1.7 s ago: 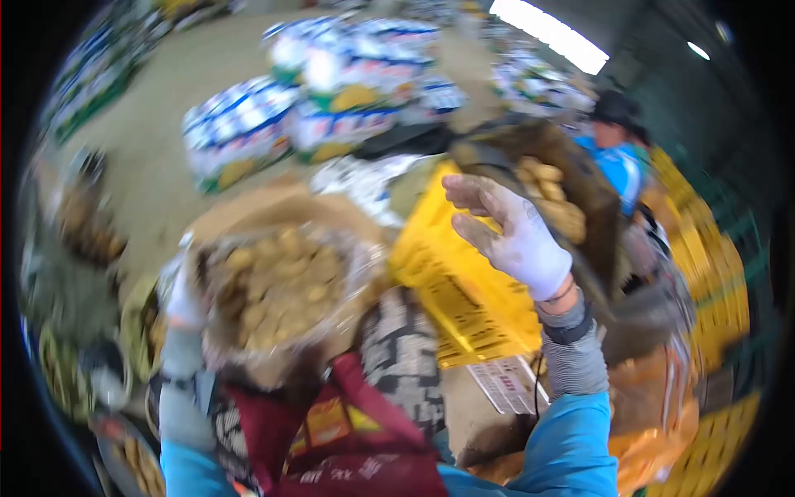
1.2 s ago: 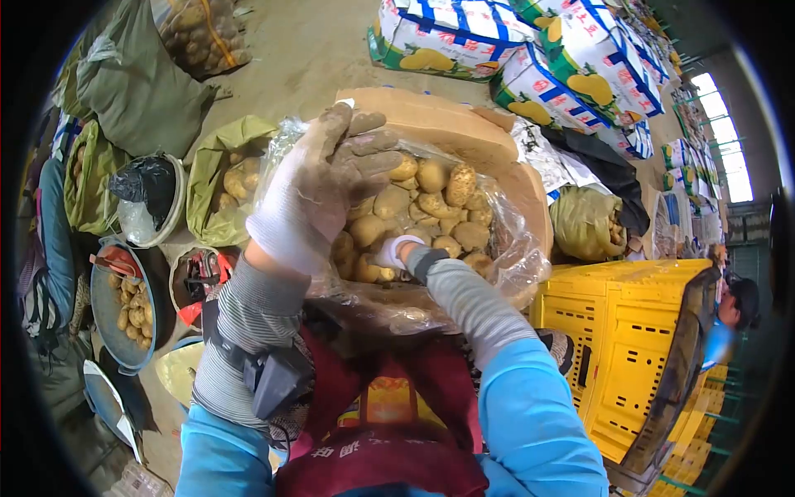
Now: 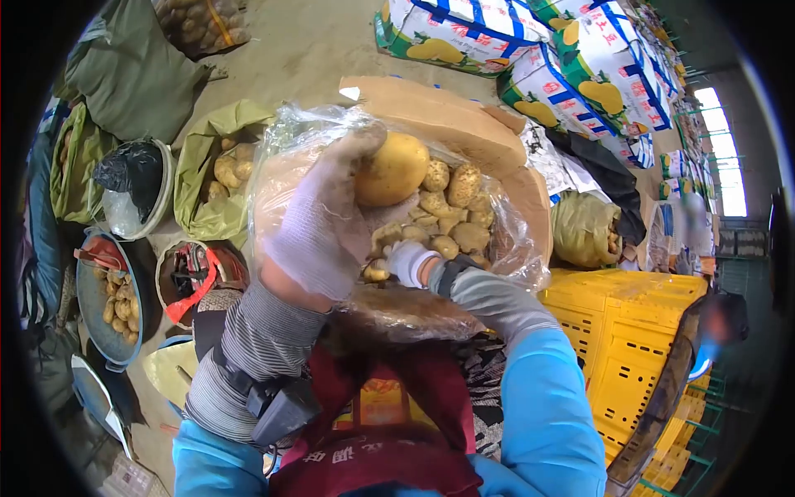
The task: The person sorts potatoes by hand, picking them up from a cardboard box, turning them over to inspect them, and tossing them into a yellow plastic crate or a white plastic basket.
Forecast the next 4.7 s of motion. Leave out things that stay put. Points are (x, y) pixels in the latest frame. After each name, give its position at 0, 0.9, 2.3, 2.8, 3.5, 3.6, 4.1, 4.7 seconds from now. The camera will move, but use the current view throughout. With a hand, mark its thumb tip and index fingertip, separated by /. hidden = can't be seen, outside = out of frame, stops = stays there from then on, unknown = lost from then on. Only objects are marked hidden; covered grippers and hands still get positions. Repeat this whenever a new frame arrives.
smooth yellow potato: (390, 170) (477, 297) (430, 226) (599, 401) hidden hidden hidden hidden
pale oval potato: (378, 270) (518, 248) hidden hidden hidden hidden hidden hidden
left hand: (363, 144)/(374, 131) (511, 258)/(514, 245) (461, 185)/(459, 181) (622, 410)/(627, 366) (655, 330)/(647, 346) (583, 261)/(582, 272) (331, 135)/(374, 143) (277, 110)/(321, 109)
right hand: (390, 273)/(379, 263) (514, 274)/(544, 222) unknown

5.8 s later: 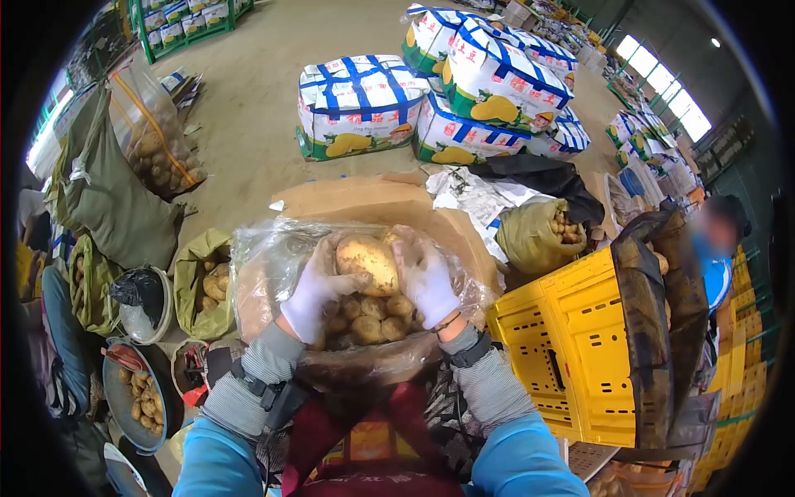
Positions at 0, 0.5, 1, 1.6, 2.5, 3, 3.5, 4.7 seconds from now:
large dirt-speckled potato: (368, 263) (370, 270) (368, 277) (379, 266) (354, 276) (722, 320) hidden hidden
left hand: (367, 280)/(358, 231) (357, 270)/(356, 235) (352, 255)/(354, 252) (372, 285)/(361, 229) (318, 241)/(329, 232) (321, 247)/(326, 229) (257, 237)/(266, 222) (365, 257)/(362, 248)
right hand: (400, 242)/(400, 233) (385, 265)/(387, 244) (357, 284)/(371, 250) (422, 238)/(392, 242) (387, 264)/(361, 266) (736, 337)/(726, 310) (426, 272)/(425, 281) (384, 286)/(372, 279)

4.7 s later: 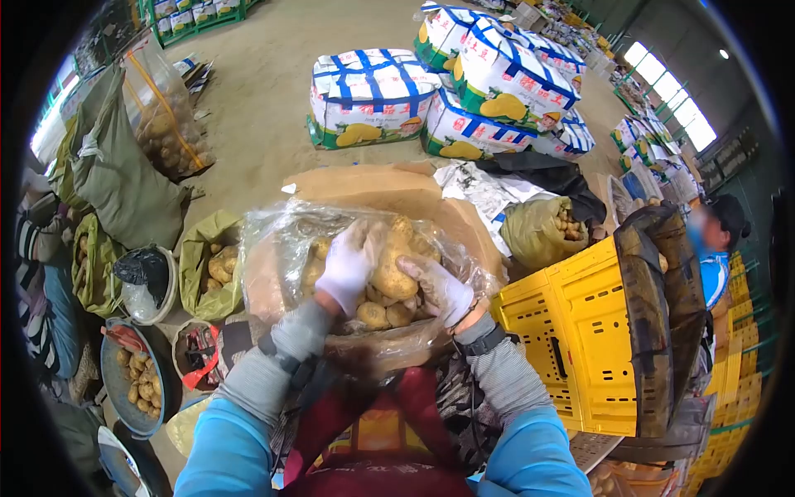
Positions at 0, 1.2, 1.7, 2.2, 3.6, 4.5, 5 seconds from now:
oblong yellow-brown potato: (395, 267) (386, 234) (387, 238) (383, 239) hidden hidden hidden
left hand: (384, 233)/(379, 226) (363, 222)/(380, 212) (372, 233)/(379, 218) (368, 247)/(375, 217) (255, 209)/(265, 195) (386, 268)/(376, 229) (388, 269)/(383, 215)
right hand: (401, 261)/(388, 257) (387, 244)/(403, 208) (389, 250)/(400, 209) (382, 264)/(394, 216) (336, 265)/(345, 258) (386, 240)/(419, 217) (419, 207)/(412, 214)

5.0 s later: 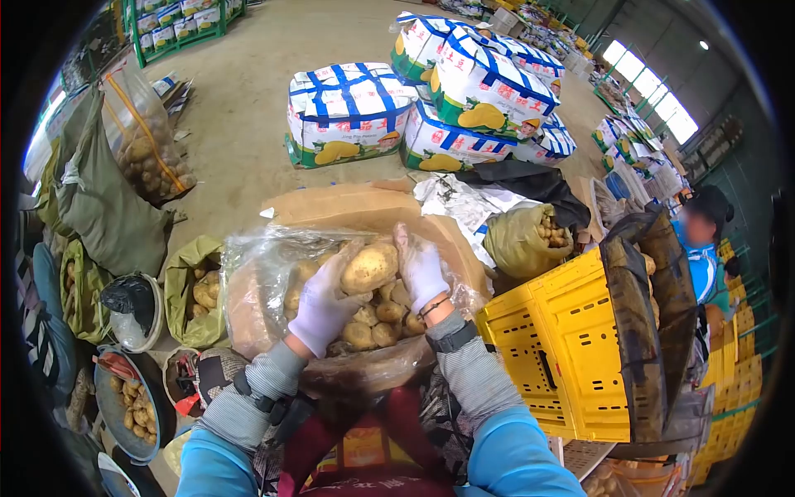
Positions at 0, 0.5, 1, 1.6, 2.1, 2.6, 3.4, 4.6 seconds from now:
oval dirt-patched potato: (369, 268) (369, 271) (364, 268) (368, 268) (350, 283) (360, 260) hidden hidden
left hand: (366, 298)/(357, 244) (364, 305)/(357, 244) (358, 292)/(368, 264) (351, 281)/(365, 261) (330, 263)/(340, 264) (340, 261)/(340, 251) (303, 270)/(309, 256) (267, 244)/(277, 236)
right hand: (394, 232)/(389, 238) (399, 245)/(393, 253) (374, 251)/(382, 234) (389, 257)/(381, 226) (347, 299)/(355, 251) (387, 247)/(377, 247) (683, 271)/(684, 242) (324, 288)/(323, 281)

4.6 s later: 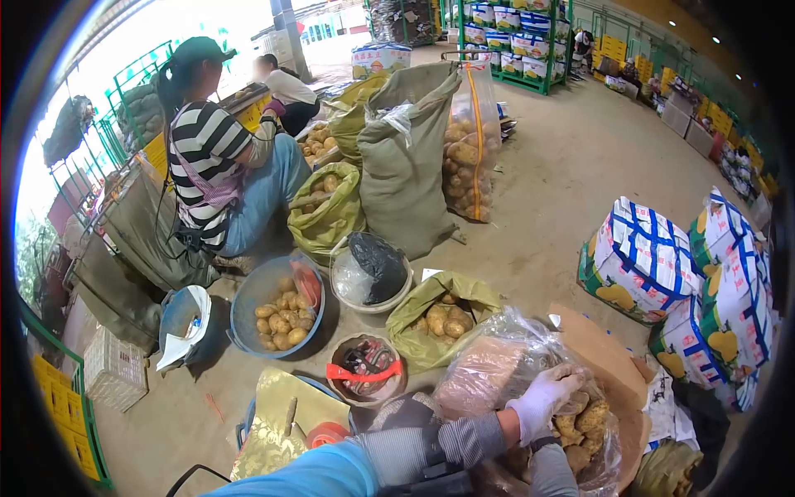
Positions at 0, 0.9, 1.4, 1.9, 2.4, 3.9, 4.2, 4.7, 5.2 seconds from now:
oblong yellow-brown potato: hidden (611, 444) (615, 439) (615, 437) (612, 446) (597, 447) (654, 473) hidden hidden
left hand: (581, 378)/(585, 373) (598, 465)/(621, 428) (604, 461)/(625, 422) (607, 439)/(618, 414) (612, 441)/(620, 428) (609, 420)/(611, 412) (592, 405)/(601, 394) (584, 391)/(592, 379) (599, 389)/(602, 383)
right hand: (533, 403)/(536, 396) (639, 433)/(639, 422) (638, 436)/(635, 425) (603, 444)/(629, 425) (602, 448)/(626, 431) (582, 462)/(619, 433) (635, 481)/(676, 458) (623, 438)/(625, 421) (519, 412)/(521, 405)

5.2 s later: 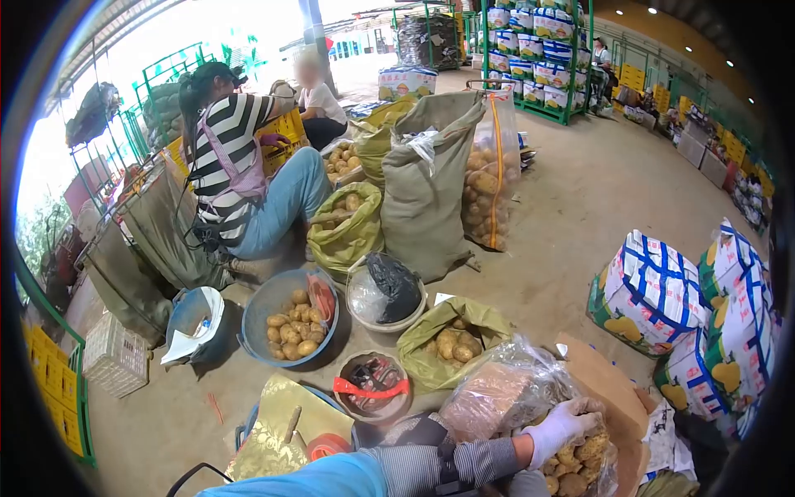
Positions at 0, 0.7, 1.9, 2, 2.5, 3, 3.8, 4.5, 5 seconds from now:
rounded yellow potato: hidden (614, 479) (619, 461) (615, 470) (607, 467) (606, 466) hidden hidden hidden
small dirt-speckled potato: hidden hidden hidden hidden hidden hidden hidden (555, 439) (597, 477)
left hand: (601, 414)/(604, 409) outside/(626, 466) (615, 466)/(620, 453) (616, 458)/(617, 458) (613, 450)/(618, 454) (591, 436)/(600, 441) (565, 407)/(578, 399) (583, 406)/(585, 398) (605, 467)/(607, 478)
right hand: (520, 439)/(522, 432) (603, 482)/(638, 461) (628, 470)/(640, 450) (609, 473)/(637, 450) (585, 478)/(632, 449) (586, 478)/(635, 452) (538, 456)/(537, 462) (542, 438)/(556, 429) (586, 480)/(615, 465)

